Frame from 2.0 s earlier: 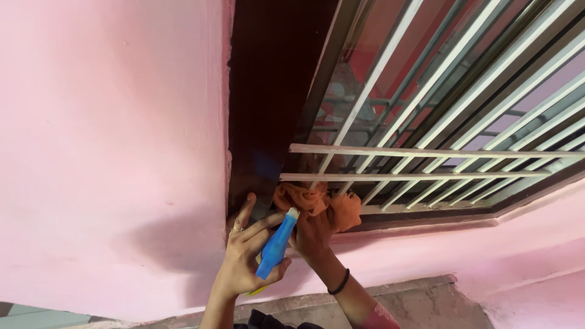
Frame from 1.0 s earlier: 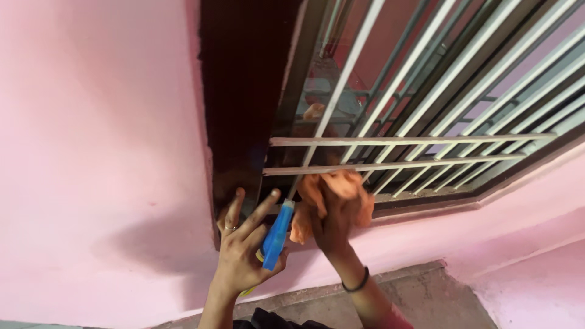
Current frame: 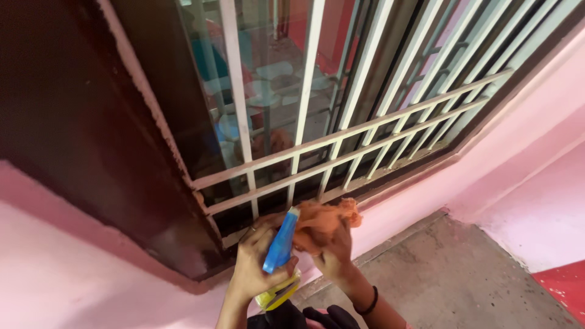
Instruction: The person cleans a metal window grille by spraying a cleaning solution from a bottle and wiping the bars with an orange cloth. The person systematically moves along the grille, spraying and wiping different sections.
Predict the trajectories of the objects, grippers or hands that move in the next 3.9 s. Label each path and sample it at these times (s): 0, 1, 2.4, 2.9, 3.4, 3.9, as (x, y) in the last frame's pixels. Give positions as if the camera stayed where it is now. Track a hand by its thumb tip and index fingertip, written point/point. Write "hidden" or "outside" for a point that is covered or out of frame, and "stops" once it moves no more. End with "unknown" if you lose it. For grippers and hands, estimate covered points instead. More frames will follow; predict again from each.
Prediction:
orange cloth: (315, 221) (337, 201) (317, 211) (296, 212) (275, 224) (269, 234)
spray bottle with blue nozzle: (277, 260) (291, 270) (304, 247) (324, 256) (344, 256) (358, 254)
left hand: (293, 262)/(285, 238) (303, 271)/(301, 236) (319, 240)/(300, 218) (314, 250)/(297, 228) (295, 242)/(277, 222) (288, 247)/(285, 229)
right hand: (301, 241)/(302, 227) (306, 217)/(314, 201) (292, 279)/(324, 238) (324, 276)/(330, 235) (363, 271)/(345, 249) (366, 268)/(347, 237)

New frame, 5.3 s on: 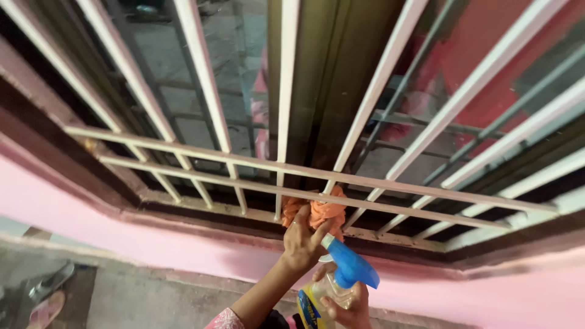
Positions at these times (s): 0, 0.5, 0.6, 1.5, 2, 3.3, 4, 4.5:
orange cloth: (318, 210) (317, 218) (314, 218) (318, 228) (348, 233) (379, 247) (354, 267) (395, 253)
spray bottle with blue nozzle: (338, 285) (332, 294) (327, 298) (387, 307) (396, 307) outside outside outside
left hand: (335, 232)/(332, 216) (324, 229)/(328, 218) (318, 227)/(325, 219) (335, 252)/(333, 247) (359, 250)/(372, 230) (395, 264)/(414, 247) (386, 301)/(399, 293) (395, 270)/(398, 256)
right hand: (323, 301)/(331, 259) (318, 301)/(338, 273) (313, 304)/(334, 278) (371, 314)/(380, 288) (380, 319)/(389, 288) outside outside outside

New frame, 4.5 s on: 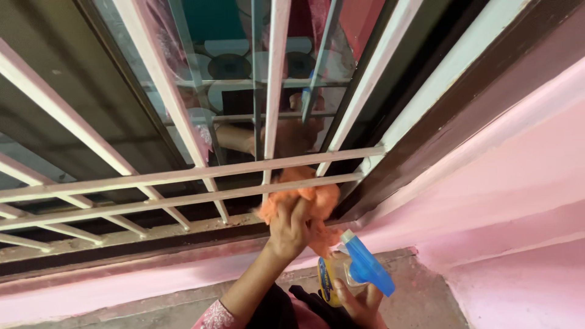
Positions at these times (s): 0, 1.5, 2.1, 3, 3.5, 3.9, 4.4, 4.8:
orange cloth: (305, 196) (286, 211) (252, 224) (199, 238) (245, 228) (244, 231) (237, 235) (234, 240)
spray bottle with blue nozzle: (353, 276) (347, 286) (315, 294) (305, 295) (330, 290) (328, 285) (303, 279) (294, 284)
left hand: (312, 212)/(305, 197) (309, 231)/(314, 214) (272, 243)/(272, 228) (235, 241)/(218, 226) (282, 245)/(279, 226) (287, 234)/(284, 223) (287, 263)/(271, 229) (272, 266)/(269, 251)
right hand: (336, 281)/(358, 262) (331, 295)/(338, 271) (304, 306)/(304, 279) (295, 303)/(301, 281) (314, 298)/(327, 283) (314, 295)/(331, 279) (291, 291)/(300, 264) (282, 293)/(291, 258)

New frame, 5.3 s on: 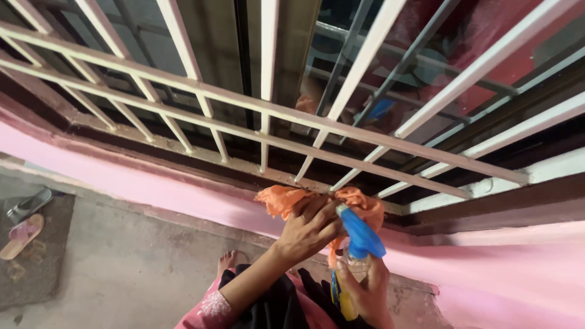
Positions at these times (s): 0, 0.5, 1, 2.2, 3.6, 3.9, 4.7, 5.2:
orange cloth: (320, 201) (306, 196) (259, 185) (152, 141) (115, 136) (134, 141) (173, 152) (188, 157)
spray bottle with blue nozzle: (355, 260) (344, 253) (301, 233) (195, 178) (155, 177) (170, 184) (210, 206) (234, 218)
left hand: (342, 231)/(341, 217) (329, 224)/(324, 212) (284, 208)/(274, 192) (186, 164)/(168, 146) (149, 161)/(127, 136) (165, 164)/(147, 146) (194, 180)/(186, 158) (216, 195)/(217, 168)
right hand: (341, 263)/(356, 241) (330, 255)/(346, 231) (288, 239)/(299, 203) (181, 188)/(196, 146) (135, 182)/(152, 150) (151, 189)/(177, 151) (195, 209)/(218, 177) (217, 216)/(234, 192)

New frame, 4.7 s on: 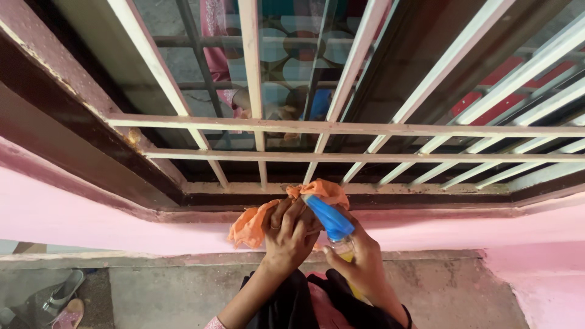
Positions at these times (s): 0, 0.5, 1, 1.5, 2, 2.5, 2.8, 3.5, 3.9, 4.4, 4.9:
orange cloth: (289, 203) (303, 203) (301, 214) (314, 223) (340, 228) (353, 223) (354, 219) (338, 215) (340, 213) (338, 207) (277, 201)
spray bottle with blue nozzle: (342, 243) (371, 248) (356, 246) (376, 251) (407, 255) (418, 255) (430, 262) (391, 259) (390, 255) (378, 251) (320, 237)
left hand: (316, 223)/(309, 205) (338, 231)/(340, 206) (334, 226)/(326, 212) (350, 231)/(350, 222) (369, 245)/(380, 233) (380, 242)/(397, 226) (377, 240)/(397, 220) (366, 241)/(382, 220) (363, 240)/(379, 217) (361, 241)/(374, 212) (306, 229)/(312, 201)
right hand: (328, 250)/(338, 214) (353, 250)/(359, 223) (341, 255)/(350, 214) (361, 258)/(366, 220) (391, 263)/(394, 228) (399, 260)/(406, 225) (411, 270)/(419, 244) (378, 259)/(381, 229) (377, 252)/(381, 220) (363, 249)/(370, 229) (306, 236)/(311, 212)

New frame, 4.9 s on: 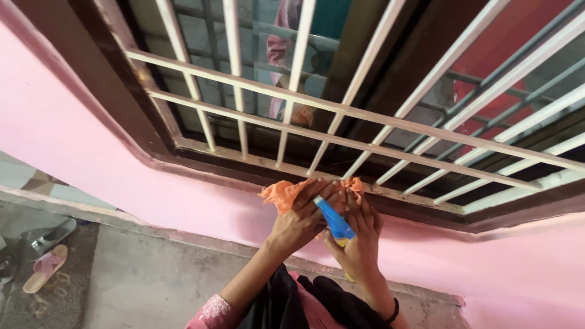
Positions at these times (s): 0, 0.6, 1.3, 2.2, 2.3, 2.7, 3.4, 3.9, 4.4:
orange cloth: (309, 192) (259, 163) (230, 146) (218, 128) (219, 128) (223, 125) (221, 130) (223, 128) (230, 133)
spray bottle with blue nozzle: (341, 234) (284, 212) (260, 182) (240, 167) (239, 168) (238, 165) (247, 162) (254, 166) (288, 198)
left hand: (329, 223)/(342, 198) (252, 180)/(267, 155) (242, 167)/(244, 145) (227, 149)/(225, 125) (229, 149)/(224, 126) (231, 150)/(222, 127) (238, 155)/(229, 131) (236, 155)/(227, 133) (263, 152)/(229, 124)
right hand: (328, 230)/(338, 209) (273, 214)/(280, 199) (249, 182)/(248, 151) (231, 169)/(240, 131) (229, 169)/(240, 132) (227, 162)/(238, 130) (232, 152)/(244, 130) (238, 160)/(243, 132) (282, 185)/(287, 160)

